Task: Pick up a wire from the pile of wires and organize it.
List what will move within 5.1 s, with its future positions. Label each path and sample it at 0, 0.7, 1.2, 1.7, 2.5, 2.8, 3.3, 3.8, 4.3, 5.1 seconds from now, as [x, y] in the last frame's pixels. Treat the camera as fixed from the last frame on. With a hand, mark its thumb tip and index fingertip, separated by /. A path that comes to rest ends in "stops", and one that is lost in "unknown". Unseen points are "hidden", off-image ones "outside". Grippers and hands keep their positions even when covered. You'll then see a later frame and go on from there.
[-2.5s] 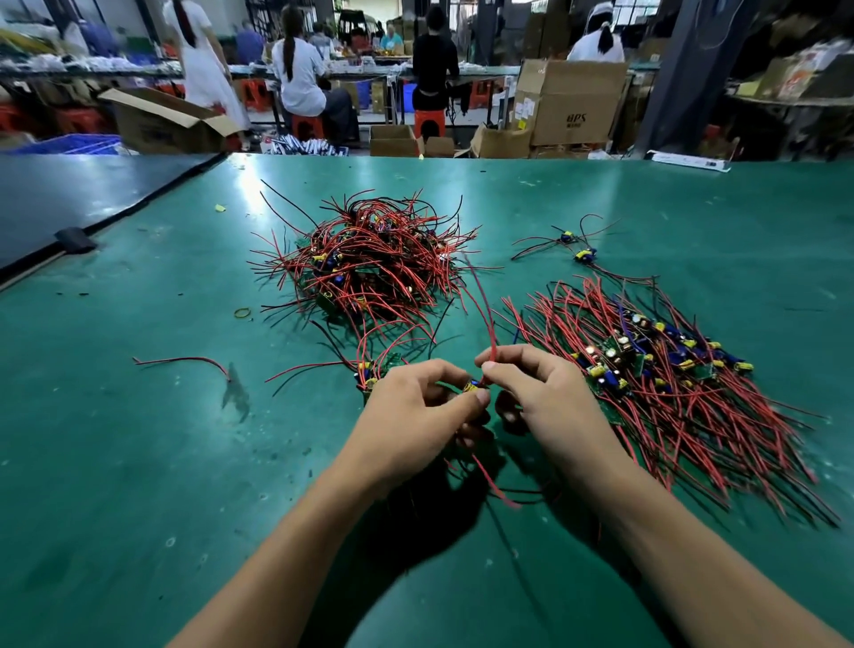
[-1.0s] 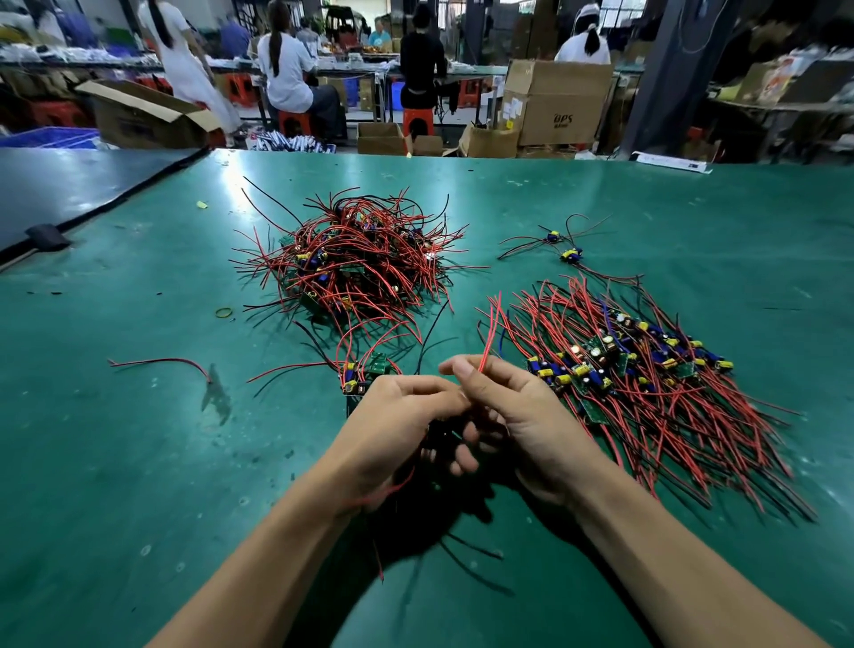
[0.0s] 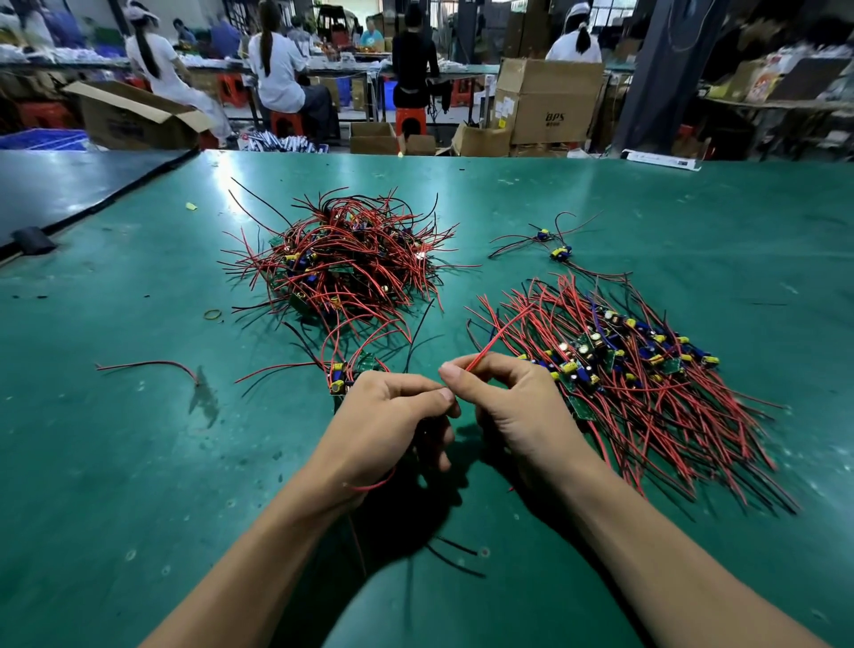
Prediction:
small circuit board with red and black wires: [430, 425] [409, 357] [437, 345] [442, 400] [446, 421] [454, 428] [438, 424] [447, 433] [441, 430] [424, 388]
left hand: [448, 394]/[452, 422] [398, 319]/[408, 336] [427, 337]/[422, 332] [463, 352]/[485, 381] [465, 391]/[471, 401] [475, 401]/[482, 409] [464, 390]/[468, 414] [476, 399]/[483, 420] [467, 395]/[476, 417] [429, 344]/[450, 368]
right hand: [451, 362]/[452, 373] [413, 403]/[412, 383] [482, 334]/[475, 345] [473, 334]/[468, 370] [460, 353]/[439, 367] [499, 335]/[478, 344] [465, 356]/[454, 366] [516, 331]/[510, 345] [473, 339]/[451, 368] [484, 324]/[466, 341]

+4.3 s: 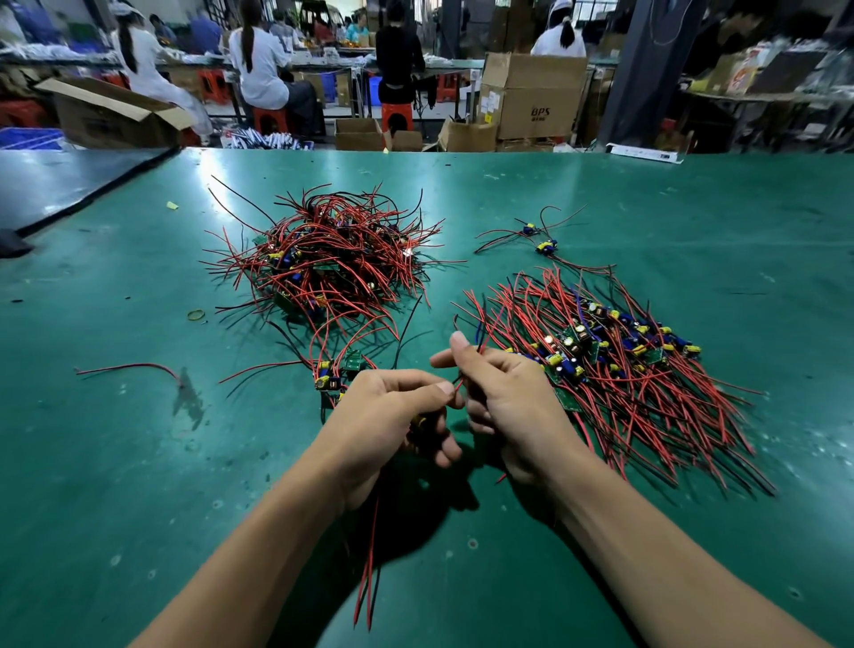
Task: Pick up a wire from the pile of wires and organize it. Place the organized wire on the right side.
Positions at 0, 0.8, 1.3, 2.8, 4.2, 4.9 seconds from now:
small circuit board with red and black wires: [427, 425] [410, 384] [525, 357] hidden hidden hidden
small circuit board with red and black wires: hidden hidden [348, 380] [439, 358] [444, 443] [435, 441]
left hand: [453, 389]/[461, 411] [413, 340]/[435, 363] [378, 367]/[361, 353] [429, 350]/[451, 355] [466, 414]/[470, 430] [469, 418]/[468, 435]
right hand: [457, 333]/[437, 363] [468, 318]/[451, 336] [486, 349]/[503, 312] [436, 378]/[424, 346] [489, 310]/[468, 346] [497, 319]/[488, 338]

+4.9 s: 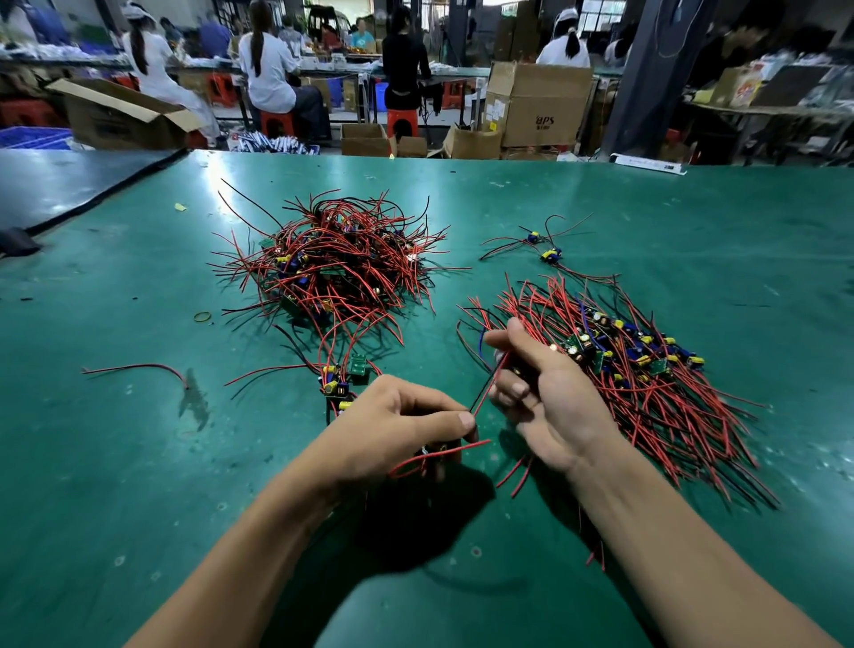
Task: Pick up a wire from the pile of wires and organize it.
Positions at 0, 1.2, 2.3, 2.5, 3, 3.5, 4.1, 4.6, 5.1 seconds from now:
small circuit board with red and black wires: [440, 448] [451, 345] [440, 435] [444, 433] [445, 443] [433, 375] [495, 389] hidden hidden
small circuit board with red and black wires: hidden hidden hidden hidden hidden hidden [333, 386] [406, 376] [453, 401]
left hand: [475, 425]/[474, 442] [452, 371]/[443, 339] [459, 405]/[464, 422] [458, 406]/[471, 420] [462, 413]/[468, 438] [401, 338]/[426, 344] [350, 386]/[351, 384] [429, 371]/[435, 360] [470, 418]/[443, 376]
right hand: [503, 326]/[494, 345] [467, 331]/[450, 354] [475, 345]/[465, 356] [494, 325]/[470, 341] [502, 329]/[481, 355] [416, 393]/[423, 364] [457, 377]/[463, 374] [440, 344]/[419, 374] [436, 362]/[448, 376]

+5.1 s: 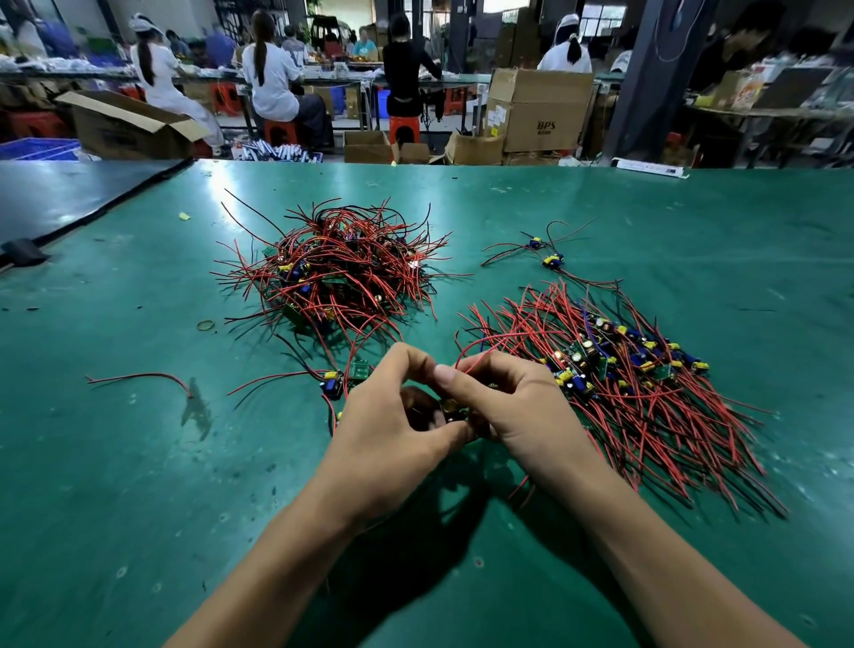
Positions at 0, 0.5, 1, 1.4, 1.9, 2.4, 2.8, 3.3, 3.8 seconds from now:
small circuit board with red and black wires: [454, 410] [459, 421] [461, 441] [454, 449] [398, 347] [472, 341] [476, 401] [439, 441] [438, 450]
left hand: [471, 428]/[444, 385] [452, 399]/[466, 407] [484, 429]/[479, 429] [477, 434]/[470, 438] [390, 334]/[399, 346] [457, 404]/[457, 351] [462, 385]/[476, 399] [453, 409]/[452, 428] [458, 426]/[461, 437]
right hand: [436, 371]/[448, 385] [447, 372]/[444, 387] [485, 339]/[484, 365] [517, 326]/[501, 353] [401, 414]/[405, 389] [505, 324]/[482, 333] [457, 353]/[432, 368] [449, 378]/[438, 407] [483, 337]/[463, 376]

